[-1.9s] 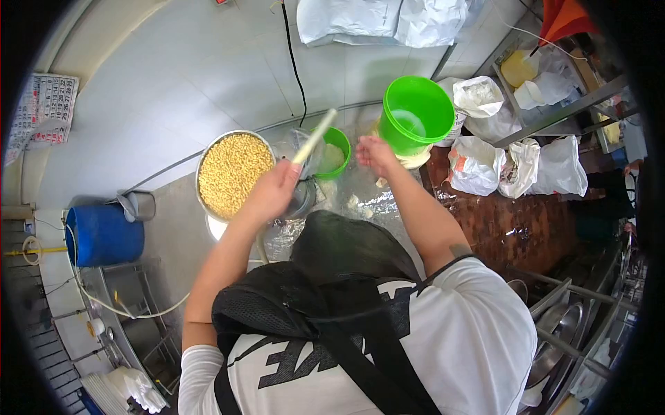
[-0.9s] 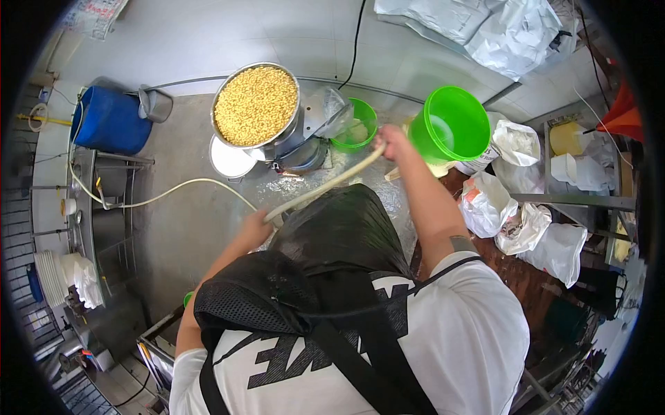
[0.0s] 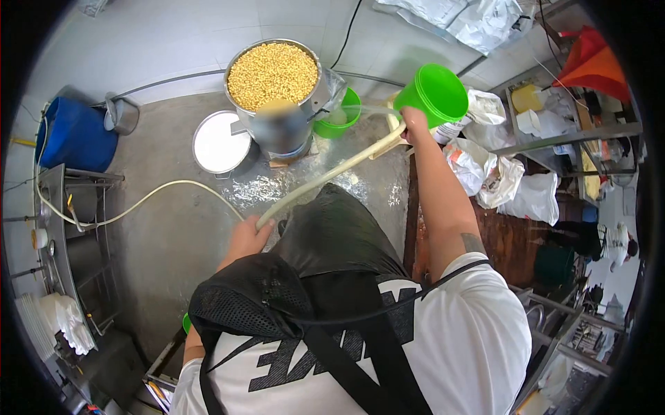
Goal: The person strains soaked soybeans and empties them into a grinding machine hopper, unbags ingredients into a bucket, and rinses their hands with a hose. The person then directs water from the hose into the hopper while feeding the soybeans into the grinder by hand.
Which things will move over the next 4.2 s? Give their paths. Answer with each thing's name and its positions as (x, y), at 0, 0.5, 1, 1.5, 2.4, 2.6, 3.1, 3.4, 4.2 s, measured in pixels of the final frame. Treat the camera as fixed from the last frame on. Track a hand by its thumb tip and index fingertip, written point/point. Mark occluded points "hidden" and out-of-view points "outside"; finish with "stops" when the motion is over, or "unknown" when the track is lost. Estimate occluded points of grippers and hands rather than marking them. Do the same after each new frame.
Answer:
cream-colored water hose: (322, 179) (319, 198) (318, 203) (324, 183) (326, 174) (325, 179) (330, 182) (317, 190) (289, 195)
left hand: (272, 222)/(263, 227) (263, 226)/(255, 237) (261, 226)/(251, 241) (264, 216)/(256, 229) (275, 212)/(271, 223) (273, 213)/(268, 225) (278, 215)/(272, 226) (269, 221)/(259, 232) (265, 228)/(266, 215)
right hand: (402, 110)/(400, 112) (387, 149)/(387, 151) (386, 158)/(383, 160) (403, 128)/(398, 135) (402, 104)/(399, 105) (401, 108)/(401, 109) (409, 111)/(410, 116) (387, 133)/(389, 134) (311, 135)/(312, 144)

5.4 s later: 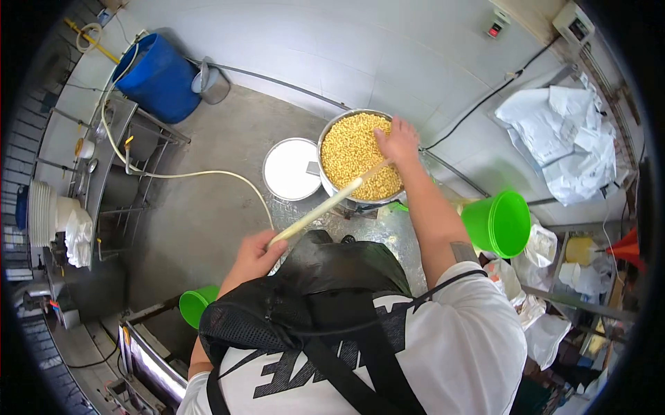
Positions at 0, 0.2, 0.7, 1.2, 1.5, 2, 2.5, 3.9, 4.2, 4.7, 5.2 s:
cream-colored water hose: (315, 214) (303, 205) (267, 203) (261, 171) (255, 171) (275, 154) (292, 146) (290, 138) (289, 138) (288, 140) (294, 138)
left hand: (286, 243)/(284, 246) (275, 241)/(277, 241) (239, 233)/(247, 225) (249, 195)/(249, 193) (239, 200)/(239, 204) (272, 172)/(268, 181) (292, 163)/(287, 171) (286, 152)/(283, 161) (285, 154)/(284, 160) (285, 154)/(284, 161) (290, 152)/(287, 161)
right hand: (377, 131)/(399, 118) (339, 122)/(352, 102) (307, 155)/(310, 139) (330, 136)/(337, 125) (309, 115)/(320, 98) (330, 165)/(342, 146) (330, 163)/(355, 146) (323, 162)/(344, 145) (323, 162)/(344, 146) unknown

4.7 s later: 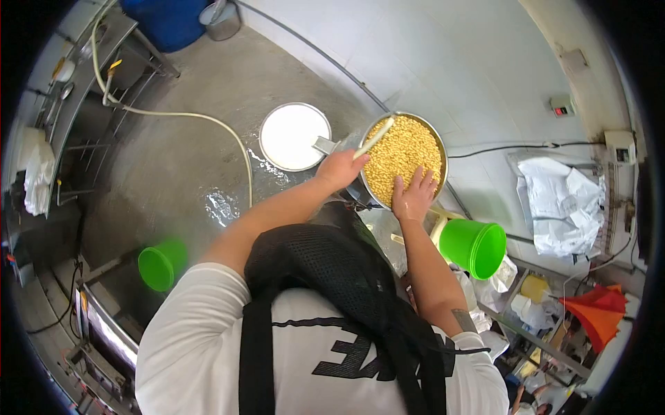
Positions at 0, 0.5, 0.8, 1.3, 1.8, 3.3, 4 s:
cream-colored water hose: (373, 140) (377, 139) (376, 139) (374, 139) (374, 138) (425, 139) (425, 141)
left hand: (368, 158)/(356, 161) (371, 155)/(356, 161) (371, 155)/(356, 159) (366, 156)/(353, 161) (367, 156)/(354, 160) (420, 157)/(404, 159) (422, 160)/(405, 162)

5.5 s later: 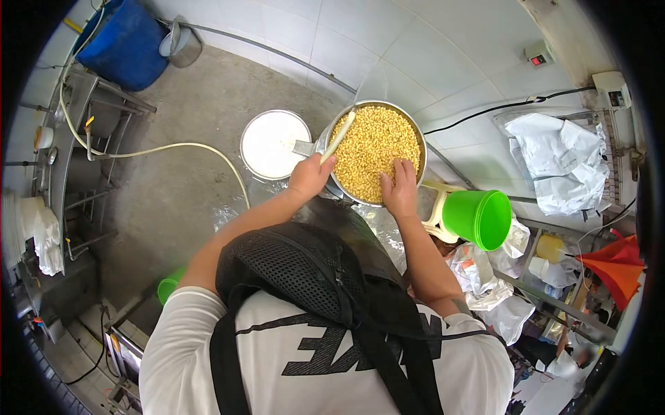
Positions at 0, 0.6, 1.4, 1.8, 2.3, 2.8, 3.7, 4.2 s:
cream-colored water hose: (338, 138) (326, 131) (335, 135) stops
left hand: (334, 159)/(321, 168) (322, 152)/(312, 161) stops
right hand: (385, 175)/(397, 160) (371, 167)/(385, 153) (379, 172)/(392, 158) (377, 170)/(390, 157) unknown

